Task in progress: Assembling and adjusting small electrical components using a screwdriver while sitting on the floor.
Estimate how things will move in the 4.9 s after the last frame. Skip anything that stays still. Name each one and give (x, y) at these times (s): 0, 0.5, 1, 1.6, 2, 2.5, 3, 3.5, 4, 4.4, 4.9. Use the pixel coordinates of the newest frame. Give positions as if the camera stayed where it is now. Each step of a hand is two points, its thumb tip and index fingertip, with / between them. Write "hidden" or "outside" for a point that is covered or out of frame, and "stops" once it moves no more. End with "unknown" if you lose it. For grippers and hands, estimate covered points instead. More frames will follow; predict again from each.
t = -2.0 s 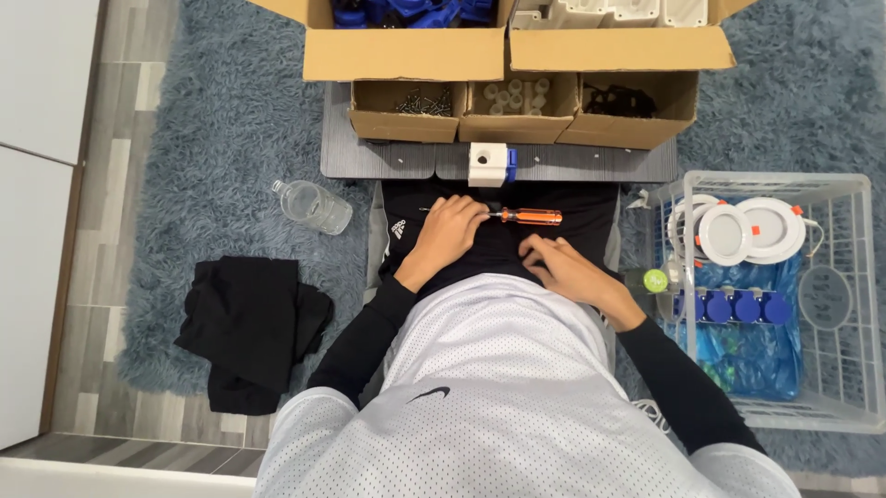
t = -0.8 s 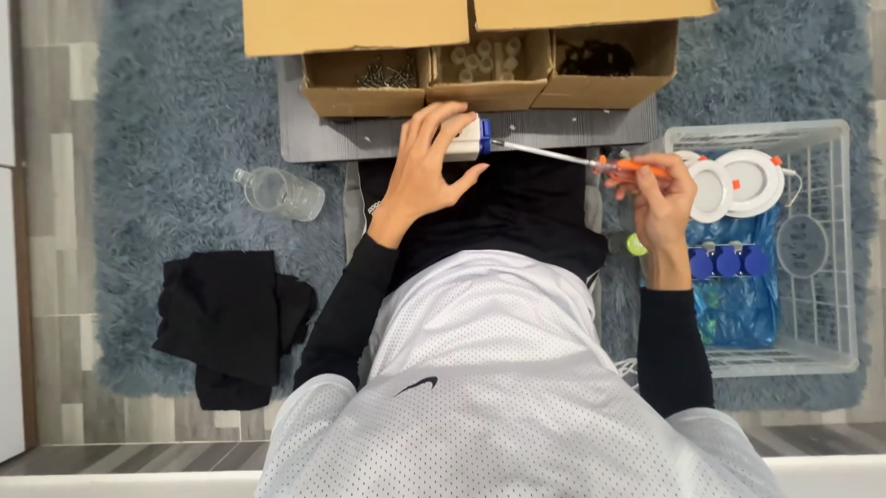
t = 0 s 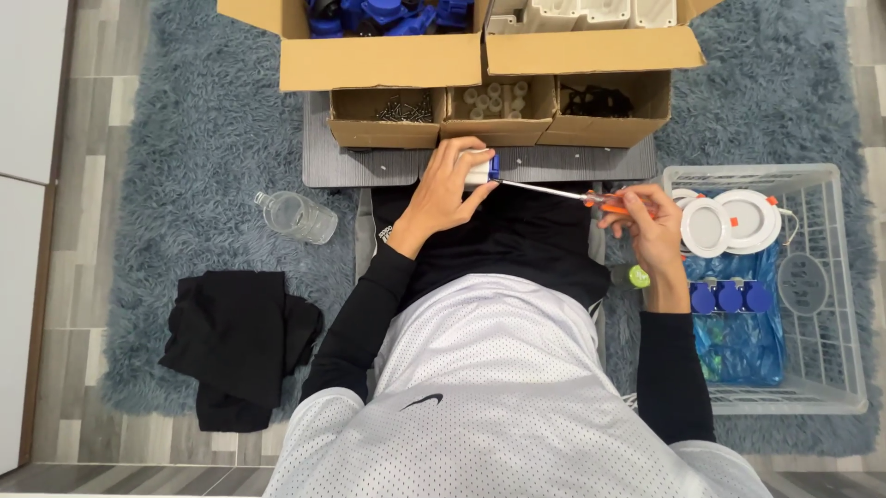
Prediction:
orange-handled screwdriver: (581, 198) (581, 198) (581, 199) (577, 200) (576, 198) (579, 201) (583, 200) (595, 195) (602, 192) (603, 187) (600, 184)
left hand: (495, 184)/(494, 152) (494, 184)/(494, 153) (487, 187)/(492, 154) (484, 188)/(491, 155) (484, 186)/(491, 155) (489, 187)/(492, 154) (492, 184)/(492, 152) (495, 180)/(495, 147) (468, 141)/(474, 141) (439, 136)/(434, 140) (481, 184)/(483, 139)
right hand: (632, 195)/(624, 191) (611, 207)/(618, 191) (605, 209)/(615, 189) (622, 189)/(607, 187) (618, 192)/(608, 185) (615, 201)/(612, 192) (608, 214)/(617, 200) (617, 209)/(628, 195) (633, 205)/(641, 194) (634, 205)/(645, 191) (646, 194)/(647, 183)

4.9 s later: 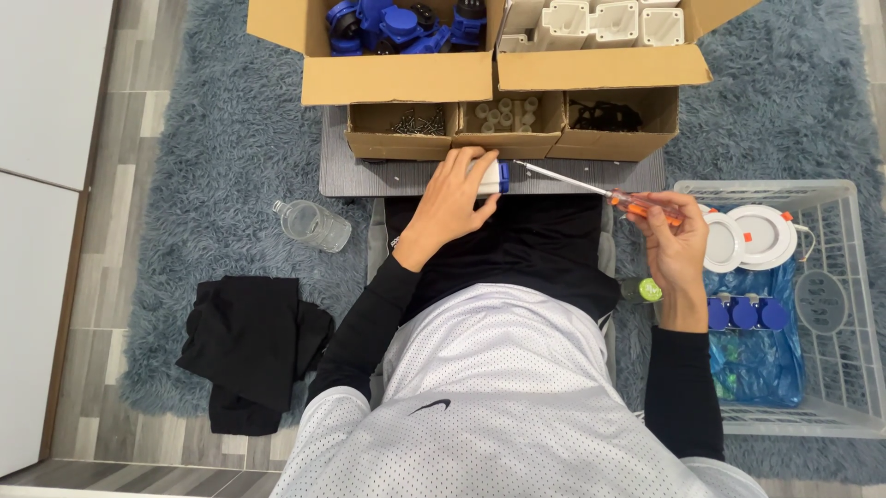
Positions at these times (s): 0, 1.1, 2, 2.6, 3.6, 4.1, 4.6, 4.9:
orange-handled screwdriver: (611, 195) (592, 206) (589, 209) stops
left hand: (493, 193)/(496, 150) (502, 197)/(500, 189) (503, 195)/(498, 189) (504, 192)/(505, 179) stops
right hand: (657, 205)/(657, 195) (643, 205)/(640, 198) (639, 204)/(629, 203) (624, 214)/(618, 201) (614, 221)/(622, 202) (613, 222)/(621, 200) (618, 216)/(619, 202) (623, 214)/(624, 204)

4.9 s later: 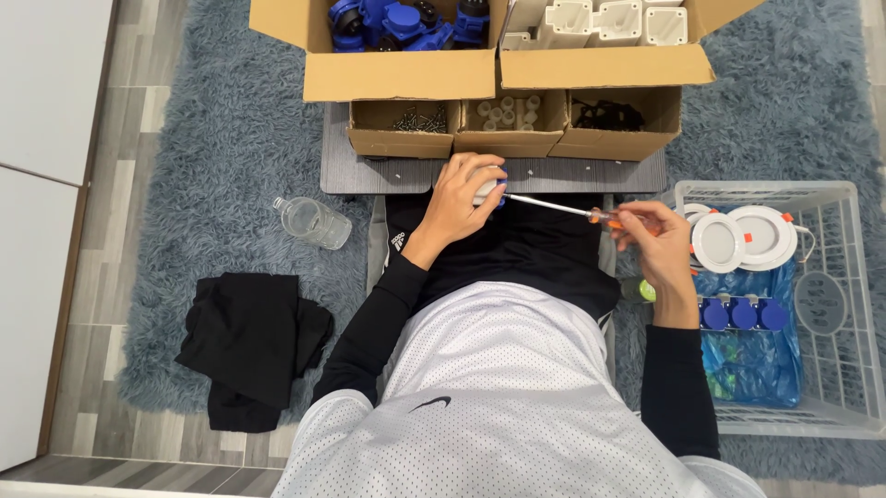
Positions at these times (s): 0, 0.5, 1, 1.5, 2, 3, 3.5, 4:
orange-handled screwdriver: (587, 213) (587, 216) (586, 216) (585, 216) (587, 218) (594, 213) (606, 211) (607, 209)
left hand: (505, 187)/(505, 178) (505, 189)/(505, 179) (504, 190)/(504, 179) (500, 199)/(504, 179) (499, 200)/(505, 180) (502, 200)/(504, 179) (508, 190)/(514, 181) (438, 125)/(434, 125)
right hand: (624, 214)/(624, 204) (633, 206)/(622, 204) (634, 206)/(621, 205) (631, 206)/(620, 199) (631, 211)/(621, 207) (630, 219)/(629, 209) (643, 219)/(641, 209) (645, 220)/(644, 210)

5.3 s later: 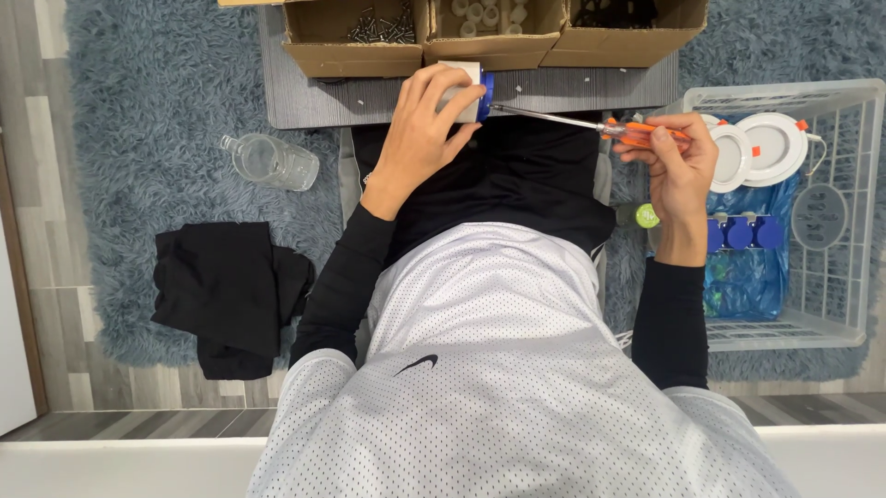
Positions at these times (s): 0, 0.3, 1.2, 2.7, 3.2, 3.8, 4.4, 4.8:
orange-handled screwdriver: (602, 129) (598, 127) (588, 136) (579, 137) (596, 132) (610, 134) (612, 124) (601, 119)
left hand: (474, 124)/(483, 90) (487, 126)/(487, 102) (489, 118)/(492, 104) (478, 123)/(485, 111) (490, 113)/(491, 102) (422, 49)/(426, 52) (486, 118)/(476, 70) (478, 115)/(483, 63)
right hand: (657, 129)/(655, 121) (654, 130)/(650, 123) (648, 130)/(633, 129) (627, 127)/(612, 127) (641, 133)/(634, 126) (657, 137)/(644, 128) (669, 135)/(657, 118) (664, 123)/(653, 114)

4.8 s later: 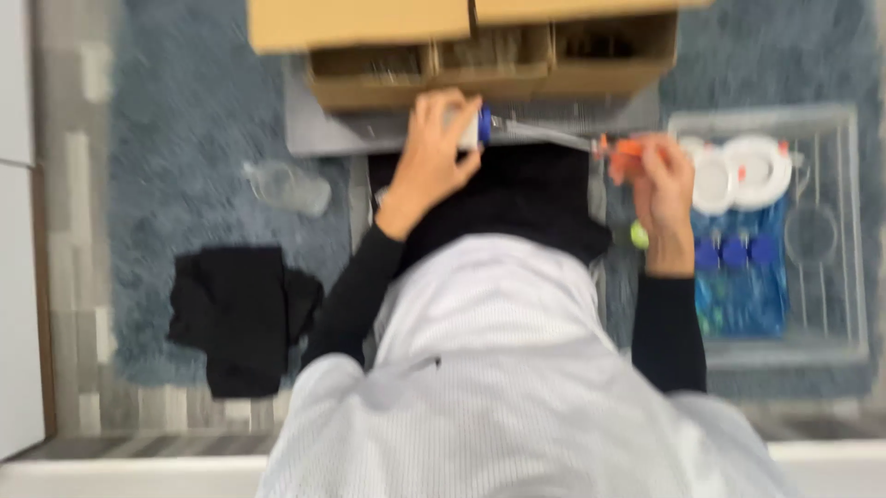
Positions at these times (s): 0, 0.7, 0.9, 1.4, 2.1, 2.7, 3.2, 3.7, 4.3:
orange-handled screwdriver: (590, 145) (582, 147) (581, 148) (574, 160) (571, 165) (572, 161) (576, 163) (576, 150) (575, 154)
left hand: (477, 145)/(479, 99) (486, 141)/(485, 127) (485, 141)/(486, 124) (483, 145)/(486, 127) (477, 148)/(486, 133) stops
right hand: (647, 146)/(637, 139) (638, 141)/(626, 139) (637, 142)/(625, 140) (627, 145)/(609, 154) (612, 154)/(603, 157) (617, 150)/(601, 153) (620, 154)/(608, 150) (618, 148)/(610, 144) (596, 170)/(609, 138)

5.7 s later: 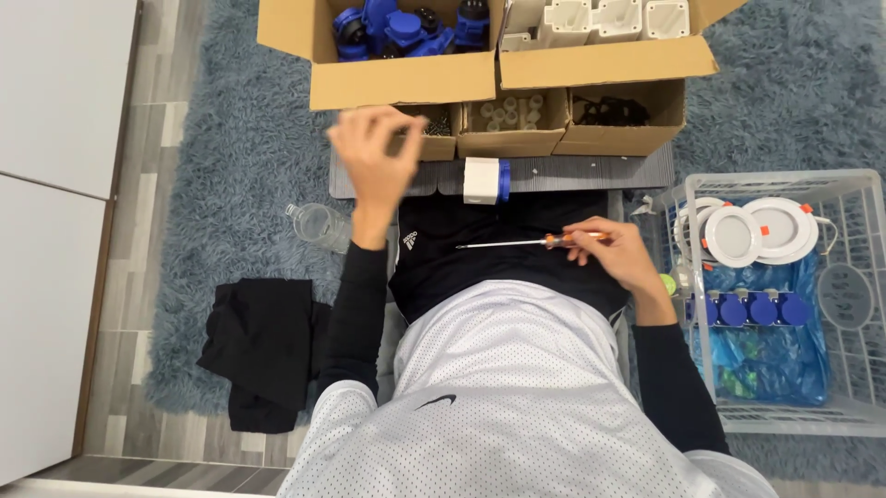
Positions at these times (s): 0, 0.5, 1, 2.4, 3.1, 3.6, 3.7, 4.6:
orange-handled screwdriver: (543, 242) (524, 254) (522, 246) (533, 239) (542, 246) (539, 239) (539, 240) (518, 252)
blue and black socket insert: (504, 180) (502, 184) (489, 172) (491, 211) (450, 200) (448, 209) (447, 209) (431, 212)
left hand: (426, 122)/(422, 128) (489, 209)/(511, 183) (493, 199)/(503, 163) (501, 232)/(484, 197) (425, 189)/(453, 184) (454, 204)/(465, 193) (460, 206)/(464, 195) (449, 192)/(444, 203)
right hand: (577, 235)/(569, 228) (550, 260)/(547, 244) (547, 244)/(544, 234) (664, 131)/(666, 109) (562, 267)/(560, 253) (556, 260)/(559, 243) (555, 260)/(558, 243) (532, 270)/(528, 254)

